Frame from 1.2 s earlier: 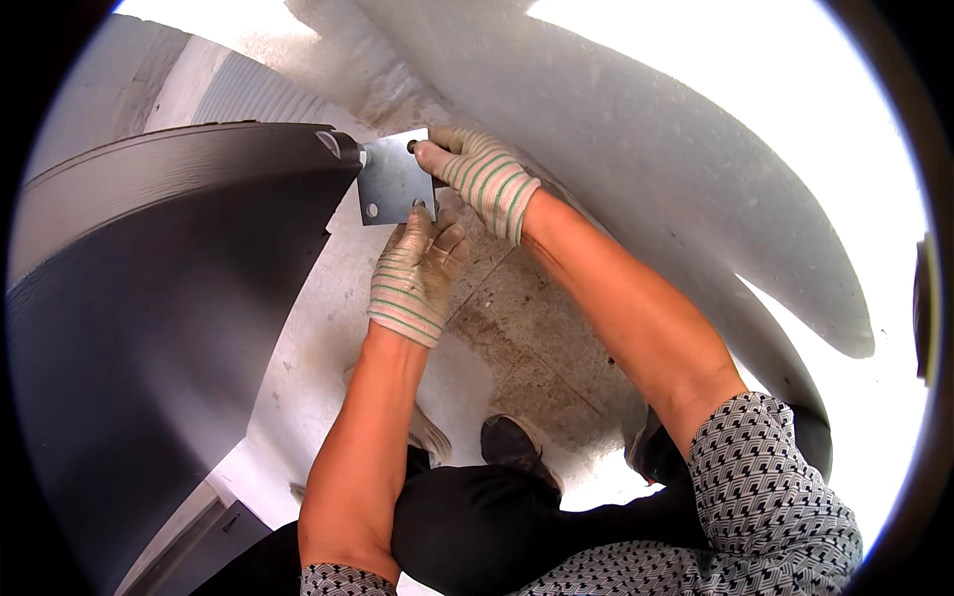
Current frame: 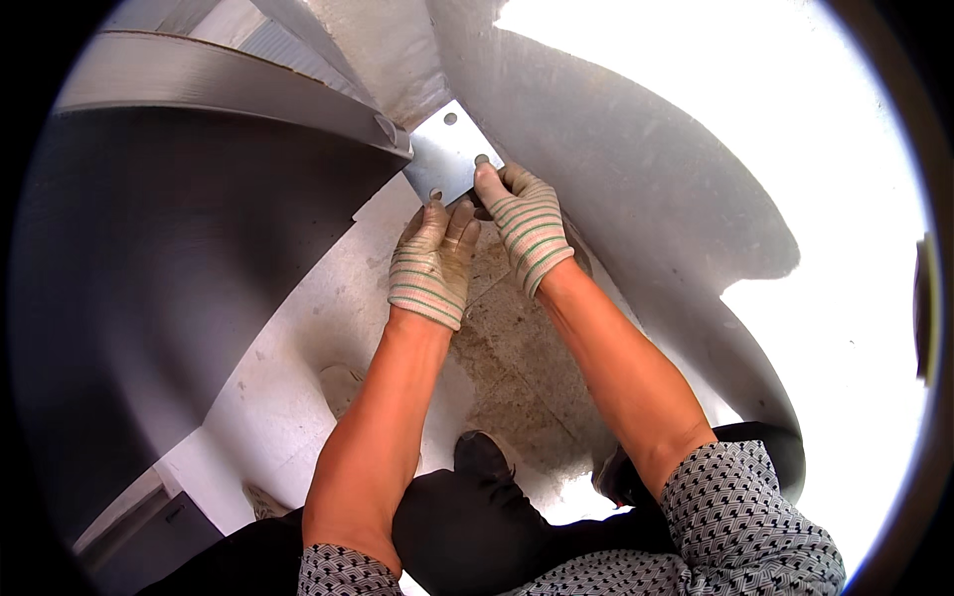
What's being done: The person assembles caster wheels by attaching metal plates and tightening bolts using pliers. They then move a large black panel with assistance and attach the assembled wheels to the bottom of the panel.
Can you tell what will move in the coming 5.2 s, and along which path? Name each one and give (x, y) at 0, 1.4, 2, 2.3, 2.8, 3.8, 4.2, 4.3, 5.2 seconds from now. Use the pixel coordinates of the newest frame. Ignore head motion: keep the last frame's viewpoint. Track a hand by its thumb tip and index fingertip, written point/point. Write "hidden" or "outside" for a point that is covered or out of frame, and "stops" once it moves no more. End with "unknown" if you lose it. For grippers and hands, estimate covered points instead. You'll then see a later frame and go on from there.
left hand: (434, 199)/(440, 197) (433, 197)/(440, 196) (429, 200)/(433, 200) (432, 197)/(437, 198) (430, 200)/(434, 198) (433, 201)/(439, 199) (437, 195)/(443, 196) (433, 197)/(439, 199) (408, 187)/(414, 202)
right hand: (483, 164)/(473, 183) (478, 162)/(475, 192) (474, 163)/(472, 191) (475, 159)/(475, 189) (473, 158)/(467, 185) (447, 153)/(448, 182) (450, 155)/(450, 178) (447, 157)/(447, 178) (450, 164)/(446, 181)

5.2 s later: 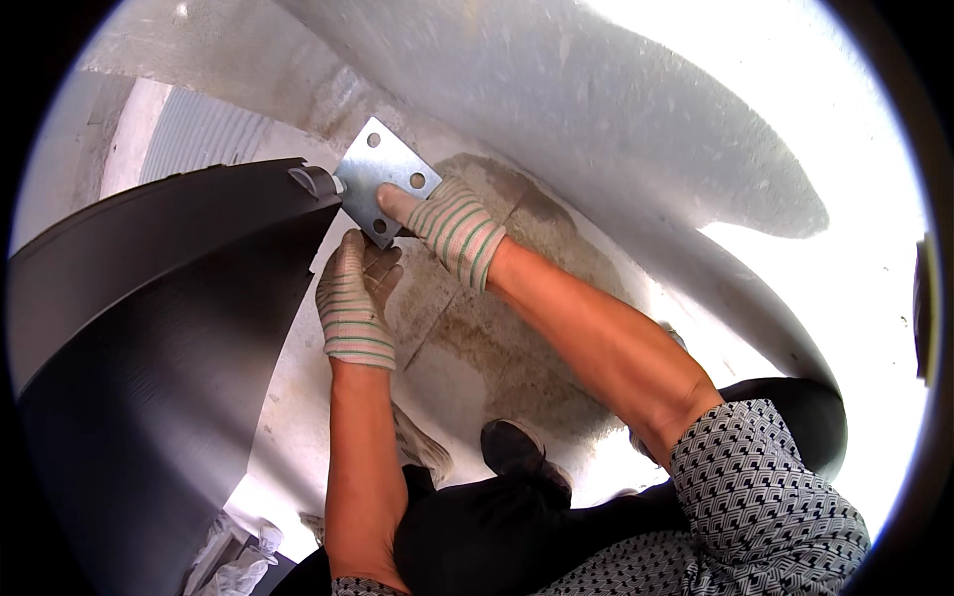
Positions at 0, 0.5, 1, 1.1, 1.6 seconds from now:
caster wheel with square metal plate: (383, 180) (385, 175) (383, 170) (381, 170) (374, 159)
left hand: (351, 227)/(367, 231) (381, 226)/(397, 226) (381, 217)/(395, 220) (381, 213)/(395, 216) (373, 204)/(389, 203)
right hand: (384, 192)/(390, 203) (383, 193)/(389, 205) (420, 177)/(433, 198) (419, 176)/(427, 196) (423, 158)/(437, 142)

